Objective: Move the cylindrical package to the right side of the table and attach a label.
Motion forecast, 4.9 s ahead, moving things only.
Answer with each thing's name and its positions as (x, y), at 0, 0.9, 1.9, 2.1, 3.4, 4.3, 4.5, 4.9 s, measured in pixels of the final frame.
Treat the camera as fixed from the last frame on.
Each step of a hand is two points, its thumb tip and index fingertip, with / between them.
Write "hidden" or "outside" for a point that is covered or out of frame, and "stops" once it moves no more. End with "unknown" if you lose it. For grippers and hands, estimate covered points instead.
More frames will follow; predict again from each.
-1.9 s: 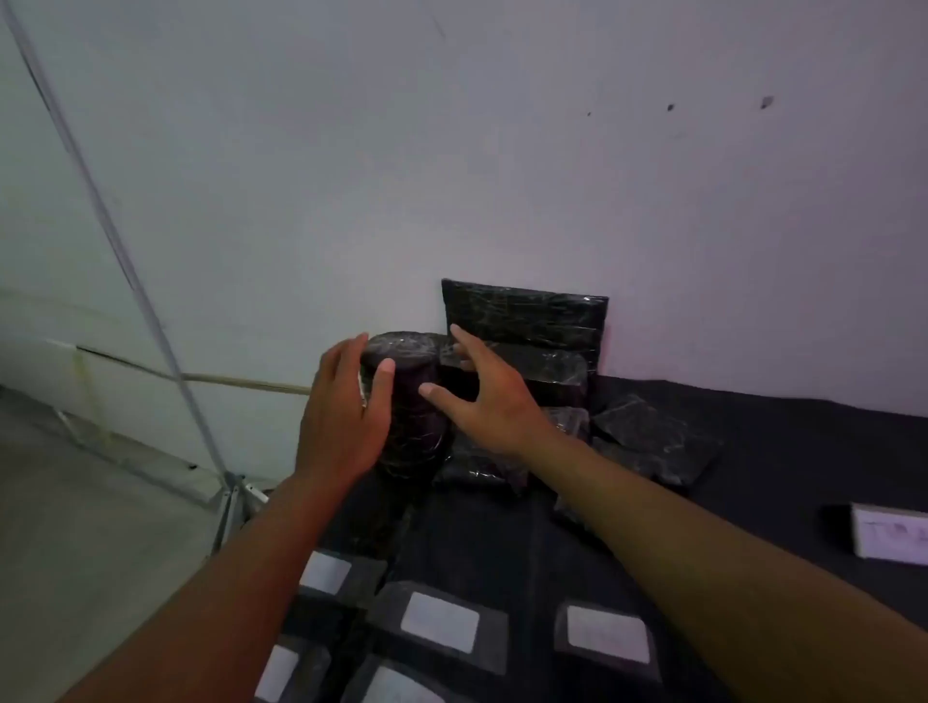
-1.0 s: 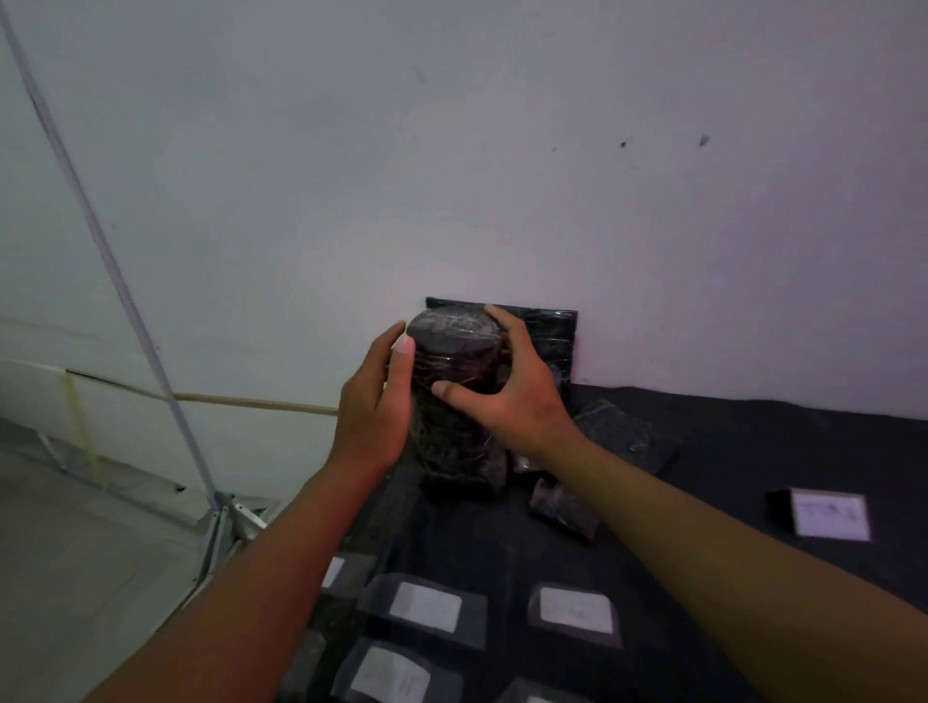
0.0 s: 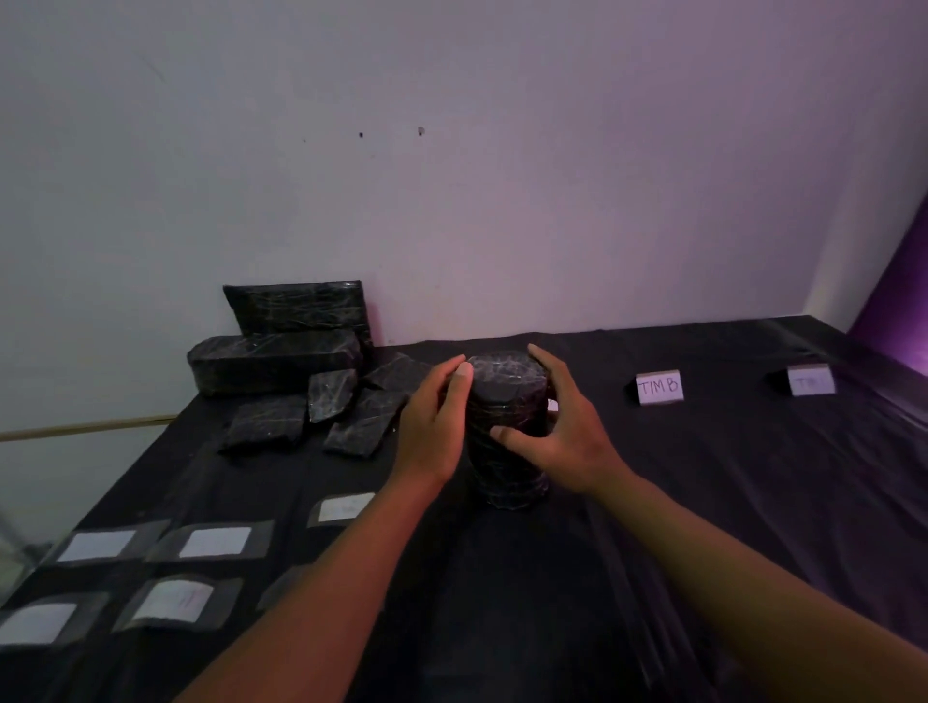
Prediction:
white taped label, thin TIM A lettering: (97, 545) hidden (100, 539) (100, 530) (257, 384) (509, 362) stops
left hand: (465, 366)/(472, 354) (236, 384)/(231, 350) (84, 545)/(52, 514) (83, 541)/(53, 510) (235, 398)/(203, 367) (484, 358)/(474, 340) (478, 359)/(481, 344) (476, 350)/(476, 348)
right hand: (493, 433)/(525, 347) (297, 393)/(299, 355) (82, 550)/(133, 513) (86, 543)/(113, 521) (291, 386)/(278, 389) (532, 350)/(548, 329) stops

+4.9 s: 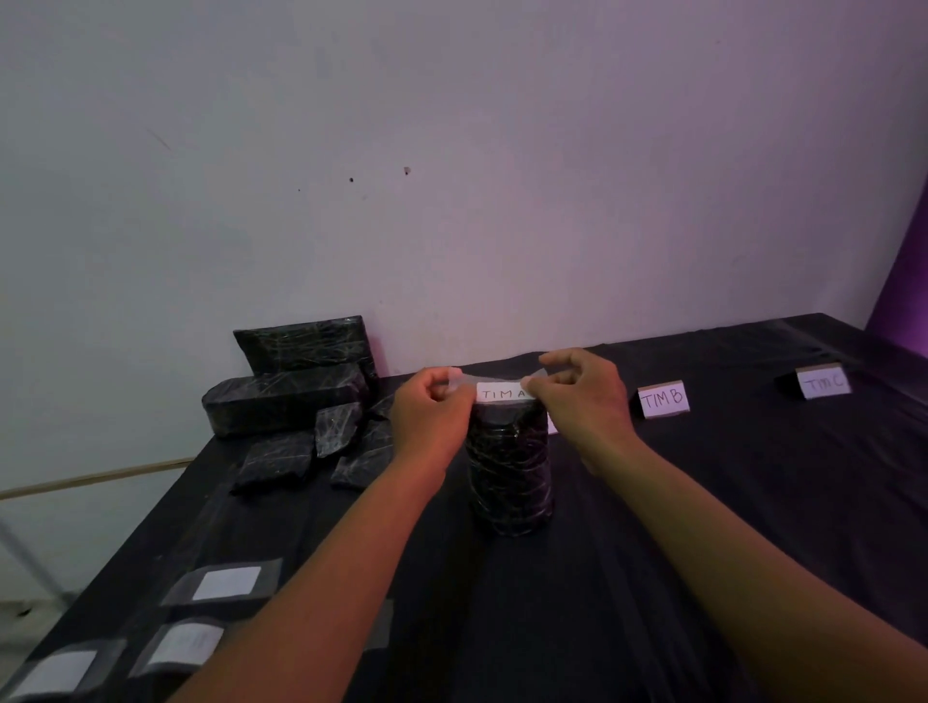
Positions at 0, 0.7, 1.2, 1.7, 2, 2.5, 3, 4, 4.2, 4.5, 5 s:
black wrapped cylindrical package: (509, 459) (509, 455) (496, 424) (512, 422) (502, 429) (503, 425) (512, 417) (510, 415) (509, 417) (514, 415) (518, 411)
left hand: (465, 377)/(465, 375) (468, 390)/(487, 383) (445, 390)/(465, 375) (477, 387)/(476, 369) (460, 394)/(477, 390) (468, 394)/(495, 398) (464, 380)/(501, 379) (468, 382)/(495, 385) (494, 373)/(505, 380) (496, 373)/(504, 379) (508, 378)/(510, 375)
right hand: (525, 377)/(537, 357) (537, 369)/(536, 381) (535, 377)/(529, 374) (538, 389)/(541, 386) (545, 392)/(529, 395) (516, 373)/(504, 365) (548, 365)/(516, 353) (539, 360)/(524, 349) (535, 371)/(515, 354) (517, 383)/(519, 353) (525, 371)/(524, 348)

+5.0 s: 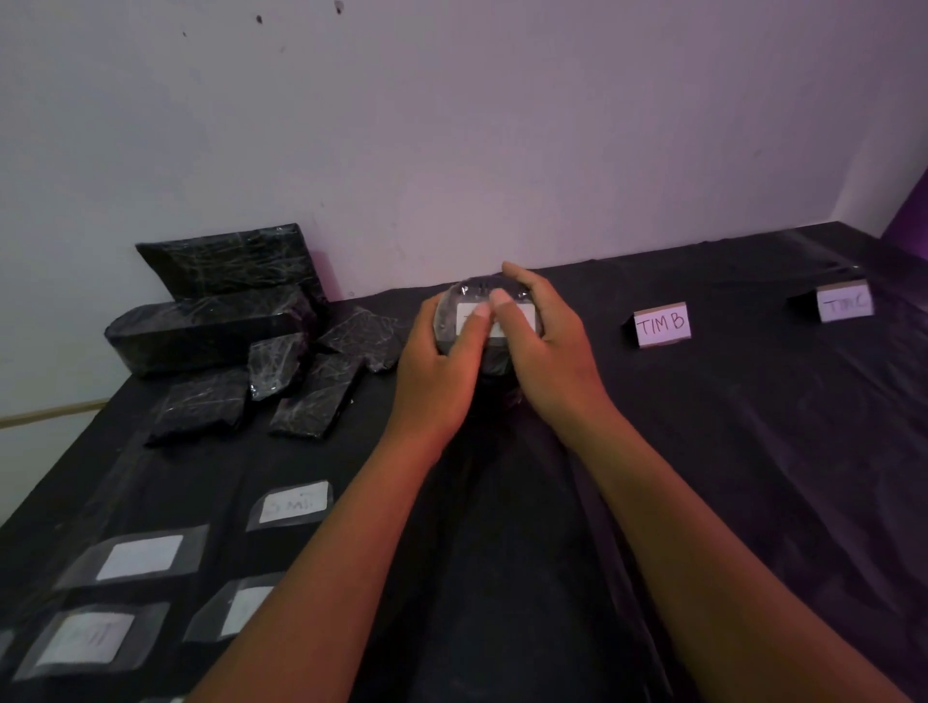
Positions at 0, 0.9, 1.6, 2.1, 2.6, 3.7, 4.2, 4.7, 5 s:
black wrapped cylindrical package: (492, 348) (487, 347) (489, 345) (478, 348) (482, 346) (128, 377) (106, 370) (124, 375) (114, 374)
white taped label, thin TIM A lettering: (493, 320) (490, 311) (491, 311) (480, 314) (479, 314) (2, 294) (19, 301) (52, 320) (39, 325)
left hand: (479, 304)/(482, 299) (435, 286)/(487, 294) (452, 276)/(482, 293) (430, 283)/(483, 299) (424, 293)/(468, 304) (32, 394)/(13, 327) outside outside/(41, 368) outside
right hand: (501, 294)/(501, 263) (521, 288)/(517, 244) (528, 287)/(494, 272) (508, 280)/(484, 270) (512, 284)/(480, 266) (9, 459)/(71, 299) outside/(66, 314) (30, 418)/(94, 327) (35, 416)/(100, 318)

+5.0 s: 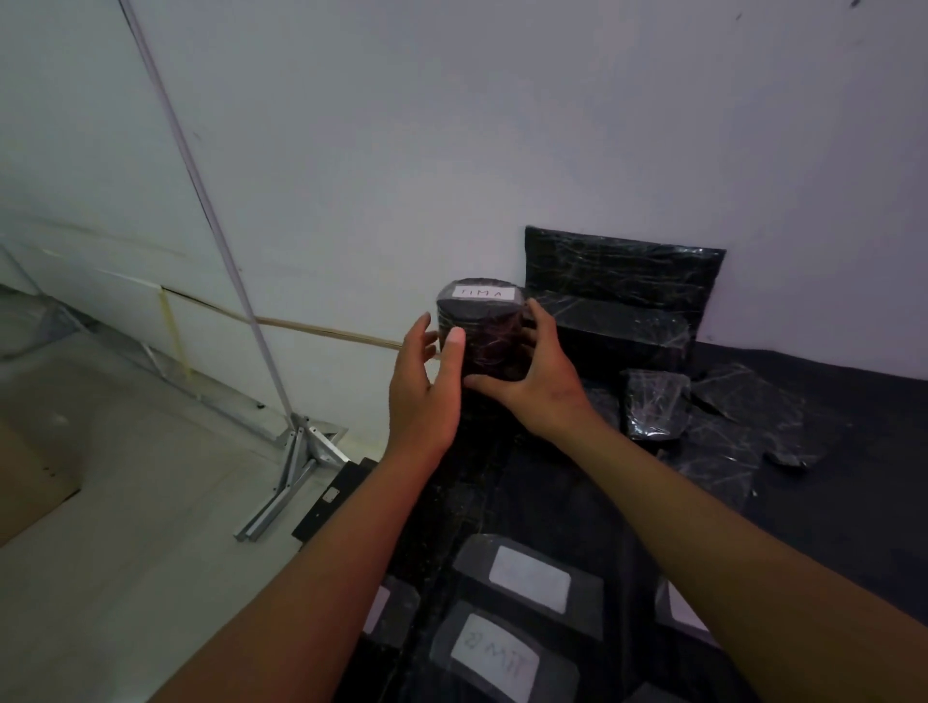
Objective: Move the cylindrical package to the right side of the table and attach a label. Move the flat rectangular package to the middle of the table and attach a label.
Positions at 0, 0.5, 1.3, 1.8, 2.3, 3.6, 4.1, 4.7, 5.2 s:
flat rectangular black wrapped package: (621, 277) (621, 277) (638, 264) (659, 257) (855, 288) outside outside stops
left hand: (454, 331)/(432, 311) (606, 321)/(603, 279) (618, 268)/(619, 229) (625, 250)/(624, 209) (817, 253)/(803, 190) outside outside (568, 604)/(538, 548) (327, 641)/(317, 581)
right hand: (463, 382)/(525, 300) (630, 325)/(636, 283) (645, 263)/(653, 228) (688, 238)/(679, 221) (908, 239)/(888, 204) outside outside (635, 573)/(616, 528) (367, 624)/(382, 553)

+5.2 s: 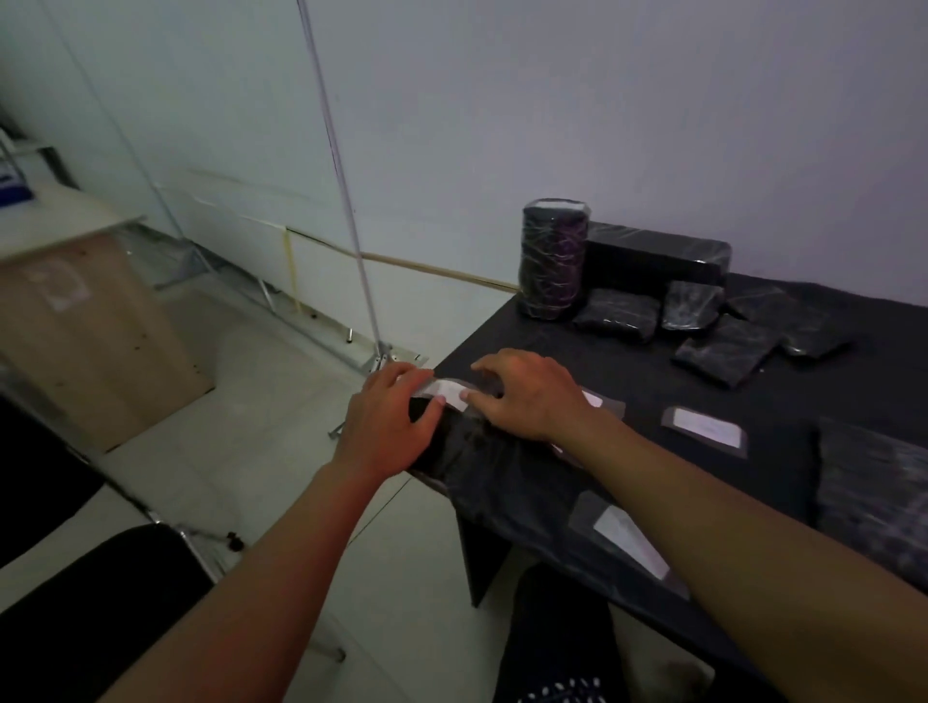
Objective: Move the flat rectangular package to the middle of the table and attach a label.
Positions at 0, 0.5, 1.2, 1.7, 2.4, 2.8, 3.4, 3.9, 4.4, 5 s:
flat rectangular black wrapped package: (877, 500) (877, 500) (877, 500) (877, 500) (877, 500) (877, 500) (877, 500) outside outside outside
white taped label, bold TIM A lettering: (450, 393) (451, 385) (519, 373) (638, 323) outside outside outside outside outside outside
left hand: (438, 398)/(429, 377) (429, 402)/(414, 369) (513, 368)/(519, 363) (651, 336)/(650, 333) outside outside outside outside/(872, 411) outside/(889, 369) outside/(867, 355)
right hand: (464, 391)/(472, 366) (459, 395)/(450, 349) (528, 373)/(523, 360) (676, 338)/(667, 355) outside outside outside outside outside outside

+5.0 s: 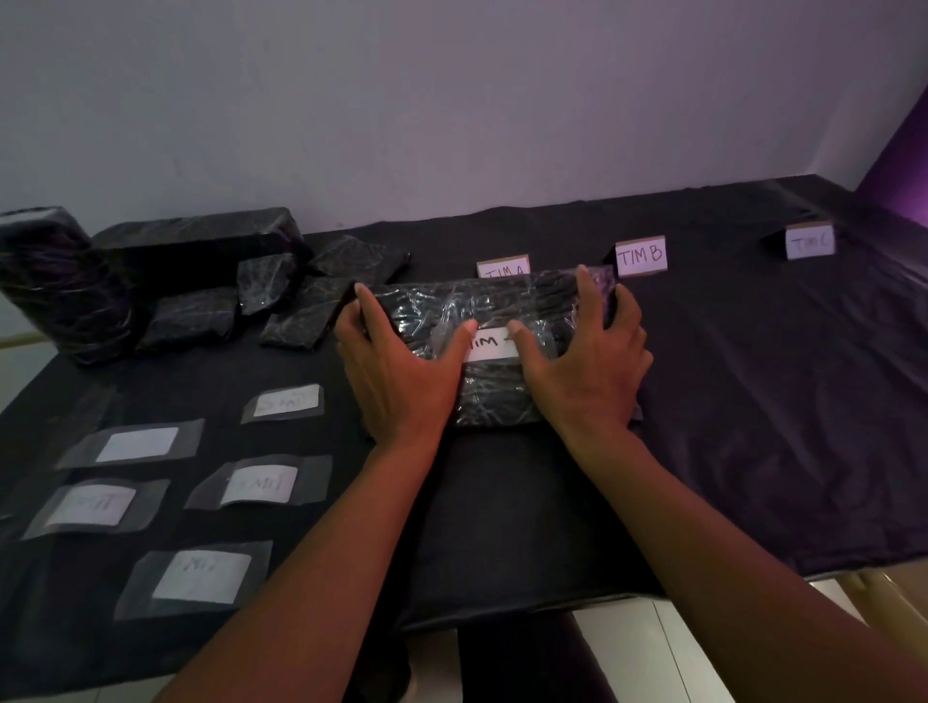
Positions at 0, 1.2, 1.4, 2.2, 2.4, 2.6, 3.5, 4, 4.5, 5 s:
flat rectangular black wrapped package: (493, 349) (478, 325) (480, 327) (480, 324) (478, 321) (478, 323) (418, 305) (314, 218) (270, 143) (277, 153)
white taped label, bold TIM A lettering: (492, 344) (480, 323) (482, 324) (480, 323) (478, 321) (478, 323) (424, 309) (316, 234) (266, 158) (269, 161)
left hand: (471, 319)/(354, 281) (458, 319)/(339, 281) (462, 328)/(344, 283) (429, 326)/(341, 284) (457, 325)/(340, 281) (450, 323)/(342, 282) (318, 255)/(295, 258) (206, 231)/(131, 197) (218, 186)/(161, 139) (261, 207)/(239, 189)
right hand: (513, 324)/(585, 266) (512, 313)/(589, 265) (517, 320)/(578, 272) (553, 327)/(578, 272) (512, 318)/(579, 267) (520, 314)/(576, 268) (423, 292)/(453, 194) (327, 208)/(331, 160) (274, 136)/(276, 101) (268, 132)/(266, 106)

